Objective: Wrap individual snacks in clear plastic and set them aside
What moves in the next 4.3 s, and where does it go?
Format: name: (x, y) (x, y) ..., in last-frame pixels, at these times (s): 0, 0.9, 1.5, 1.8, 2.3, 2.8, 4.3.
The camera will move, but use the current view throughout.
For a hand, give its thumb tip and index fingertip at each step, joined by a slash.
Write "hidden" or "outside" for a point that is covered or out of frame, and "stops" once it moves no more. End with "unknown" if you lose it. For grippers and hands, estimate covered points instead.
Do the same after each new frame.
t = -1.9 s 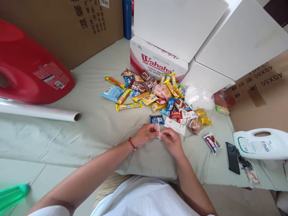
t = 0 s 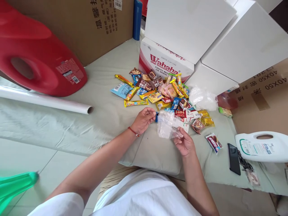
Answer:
clear plastic wrap sheet: (168, 126) (175, 128) (177, 140) (182, 142) (185, 142) (184, 142) (176, 134)
left hand: (157, 113)/(153, 112) (162, 124)/(157, 125) (166, 126)/(165, 128) (179, 143)/(174, 137) (184, 137)/(176, 139) (177, 134)/(177, 128) (164, 122)/(157, 127)
right hand: (180, 128)/(180, 129) (177, 140)/(174, 140) (183, 130)/(181, 131) (186, 131)/(183, 131) (190, 133)/(188, 133) (189, 133)/(187, 133) (191, 133)/(189, 135)

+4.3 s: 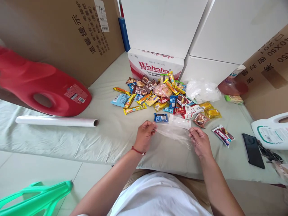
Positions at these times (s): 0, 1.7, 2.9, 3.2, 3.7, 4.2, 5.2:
clear plastic wrap sheet: (173, 132) (156, 144) (161, 147) stops
pink snack packet: (162, 90) (162, 90) (162, 90) (162, 90) (161, 91) (160, 91) (202, 126)
left hand: (158, 123)/(153, 128) (117, 142)/(114, 141) (148, 133)/(149, 127) (144, 132)/(143, 121) stops
right hand: (190, 129)/(190, 132) (181, 128)/(180, 129) (175, 139)/(172, 129) (173, 136)/(170, 126) (165, 95)/(167, 91) (159, 94)/(162, 87) (204, 128)/(202, 121)

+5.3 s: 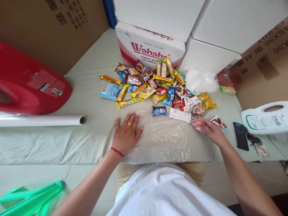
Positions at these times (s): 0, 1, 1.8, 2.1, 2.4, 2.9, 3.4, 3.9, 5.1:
clear plastic wrap sheet: (160, 138) (160, 138) (160, 138) (160, 138) (160, 138) (155, 143) (152, 144) (161, 144) (150, 138)
pink snack packet: (199, 125) (206, 124) (156, 136) (157, 136) (158, 136) (158, 136) (157, 137) (159, 135) (155, 136)
left hand: (142, 128)/(140, 116) (142, 127)/(141, 116) (142, 128)/(140, 116) (140, 127)/(139, 116) (139, 127)/(138, 116) (136, 128)/(123, 110) (119, 150)/(126, 154) (152, 147)/(159, 143) (133, 146)/(135, 143)
right hand: (204, 125)/(201, 119) (204, 127)/(207, 120) (160, 141)/(154, 131) (161, 141)/(155, 131) (157, 118)/(154, 110) (158, 128)/(156, 128) (169, 146)/(160, 141) (174, 160)/(169, 152) (158, 129)/(159, 130)

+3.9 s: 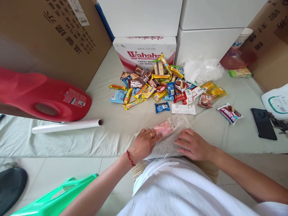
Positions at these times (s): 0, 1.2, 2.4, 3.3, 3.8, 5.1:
clear plastic wrap sheet: (167, 138) (155, 133) (157, 130) (169, 130) (164, 131) (175, 121)
pink snack packet: (163, 129) (160, 130) (159, 130) (164, 130) (164, 131) (175, 121)
left hand: (156, 140)/(164, 136) (139, 139)/(141, 136) (144, 124)/(140, 128) (160, 130)/(163, 133) (160, 131)/(156, 128) (160, 140)/(161, 130)
right hand: (178, 150)/(173, 143) (161, 123)/(163, 124) (163, 124)/(165, 126) (173, 119)/(172, 117) (174, 131)/(175, 133) (180, 125)/(176, 123)

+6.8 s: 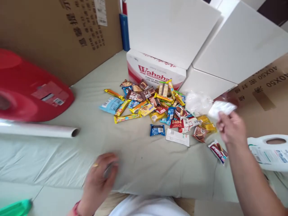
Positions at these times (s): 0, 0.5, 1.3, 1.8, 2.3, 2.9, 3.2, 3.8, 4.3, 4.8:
clear plastic wrap sheet: (221, 110) (163, 135) (161, 135) (161, 130) (173, 143) (158, 159) (161, 161) (163, 159) (165, 163) (162, 164)
left hand: (115, 164)/(118, 162) (161, 145)/(160, 138) (150, 132)/(149, 134) (142, 129)/(142, 132) (142, 172)/(142, 169) (130, 175)/(134, 178) (155, 163)/(157, 164) (181, 151)/(181, 154) (177, 149)/(174, 152) (142, 137)/(138, 141)
right hand: (212, 114)/(215, 116) (160, 142)/(159, 139) (168, 141)/(169, 143) (177, 138)/(178, 139) (190, 134)/(192, 135) (189, 140)/(190, 140) (191, 144)/(190, 144) (193, 146)/(189, 148) (184, 151)/(182, 150) (189, 150)/(188, 152)

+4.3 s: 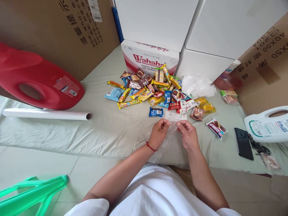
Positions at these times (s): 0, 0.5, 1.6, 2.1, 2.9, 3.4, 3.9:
clear plastic wrap sheet: (163, 137) (159, 137) (155, 139) (150, 138) stops
green-edged wafer packet: (159, 75) (159, 75) (159, 75) (159, 75) (159, 75) (160, 73) (170, 67)
left hand: (171, 122)/(169, 126) (139, 113)/(137, 117) (136, 128)/(140, 125) (141, 126)/(141, 115) stops
right hand: (177, 124)/(177, 124) (182, 123)/(183, 127) (173, 130)/(181, 119) (178, 121)/(175, 120) unknown

